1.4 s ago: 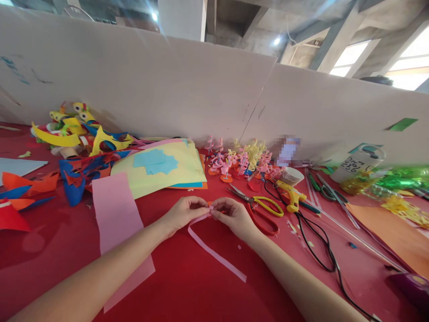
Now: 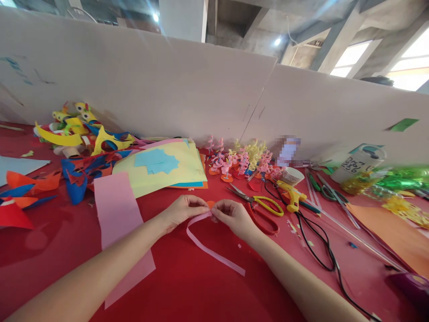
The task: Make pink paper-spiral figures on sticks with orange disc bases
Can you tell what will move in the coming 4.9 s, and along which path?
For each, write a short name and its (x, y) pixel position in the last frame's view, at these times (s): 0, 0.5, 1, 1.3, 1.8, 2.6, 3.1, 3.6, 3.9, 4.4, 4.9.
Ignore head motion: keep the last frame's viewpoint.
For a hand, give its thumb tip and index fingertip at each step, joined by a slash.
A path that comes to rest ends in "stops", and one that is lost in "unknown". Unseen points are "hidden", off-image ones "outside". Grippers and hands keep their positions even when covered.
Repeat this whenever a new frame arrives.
narrow pink paper strip: (204, 249) (206, 251) (212, 255) (214, 255) (219, 254) (228, 242) stops
right hand: (211, 210)/(213, 214) (210, 210)/(213, 212) (212, 207)/(212, 207) (211, 209)/(214, 204) (213, 212)/(207, 207) (212, 207)/(215, 206) stops

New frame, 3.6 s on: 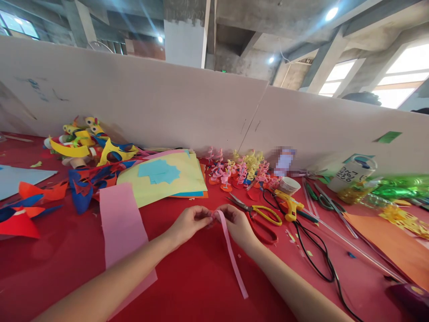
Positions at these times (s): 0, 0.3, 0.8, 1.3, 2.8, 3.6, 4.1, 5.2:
narrow pink paper strip: (231, 252) (230, 251) (229, 252) (228, 252) (215, 205) (212, 215) stops
left hand: (218, 219)/(214, 220) (218, 221)/(215, 222) (218, 221)/(216, 223) (216, 217)/(216, 221) (216, 217)/(215, 222) (213, 216)/(211, 220) stops

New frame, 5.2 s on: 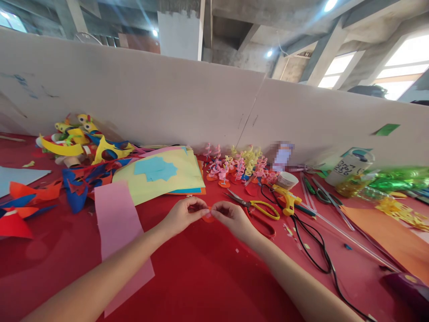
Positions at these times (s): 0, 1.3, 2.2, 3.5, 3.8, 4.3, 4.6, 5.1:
narrow pink paper strip: (209, 210) (208, 214) (208, 220) (217, 223) (219, 220) (212, 208) (212, 202) (205, 202)
left hand: (210, 211)/(209, 213) (208, 214)/(209, 220) (211, 211)/(211, 213) (210, 217)/(210, 219) (211, 216)/(212, 219) (214, 220)/(214, 223) (212, 216)/(211, 221) (210, 216)/(211, 222)
right hand: (211, 212)/(211, 214) (211, 211)/(214, 208) (213, 213)/(211, 213) (211, 213)/(211, 209) (211, 212)/(213, 213) (216, 207)/(213, 200) (213, 211)/(211, 212) (212, 215)/(209, 216)

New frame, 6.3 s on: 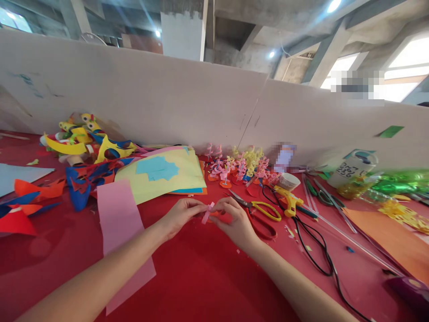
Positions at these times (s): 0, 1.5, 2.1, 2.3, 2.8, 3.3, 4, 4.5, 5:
narrow pink paper strip: (208, 213) (216, 215) (221, 213) (213, 213) (211, 217) (217, 216) (220, 214) (219, 216) (215, 213)
right hand: (213, 216)/(210, 213) (212, 215)/(215, 210) (214, 211)/(215, 213) (215, 211)/(217, 215) (214, 213)/(214, 213) (215, 211)/(215, 210) (214, 210)/(213, 210) (214, 209)/(214, 210) (217, 205)/(218, 215)

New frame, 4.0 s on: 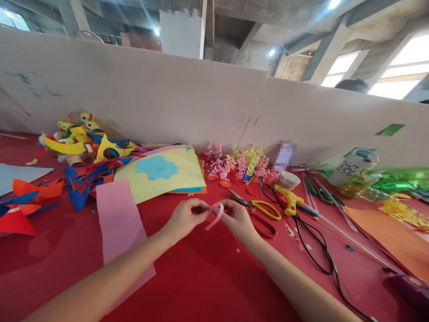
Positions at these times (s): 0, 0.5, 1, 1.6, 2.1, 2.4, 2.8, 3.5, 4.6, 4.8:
narrow pink paper strip: (220, 213) (219, 215) (215, 212) (216, 210) (211, 202) (213, 201) (209, 201) (208, 202) (211, 218) (212, 217)
right hand: (214, 209)/(213, 209) (214, 208)/(214, 209) (217, 204)/(217, 214) (223, 201)/(225, 196) (214, 209)/(213, 208) (214, 209)/(214, 208) (213, 210)/(211, 209) (214, 211)/(213, 212) (212, 217)/(216, 213) (212, 215)/(216, 212)

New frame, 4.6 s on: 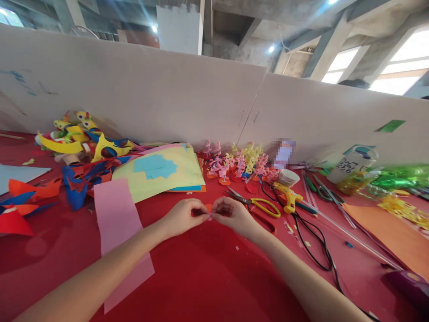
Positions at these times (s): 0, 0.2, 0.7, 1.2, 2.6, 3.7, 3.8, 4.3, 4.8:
narrow pink paper strip: (210, 216) (210, 216) (196, 238) (200, 238) (212, 203) (210, 205) (211, 205) (210, 208) (205, 219)
left hand: (211, 216)/(210, 218) (212, 215)/(210, 216) (212, 213)/(211, 219) (210, 207)/(209, 213) (212, 212)/(210, 216) (210, 210)/(210, 215) (210, 210)/(209, 216) (211, 211)/(208, 213) (209, 203)/(210, 211)
right hand: (211, 215)/(214, 211) (211, 214)/(214, 211) (212, 212)/(214, 210) (211, 214)/(208, 212) (212, 206)/(213, 211) (213, 209)/(210, 210) stops

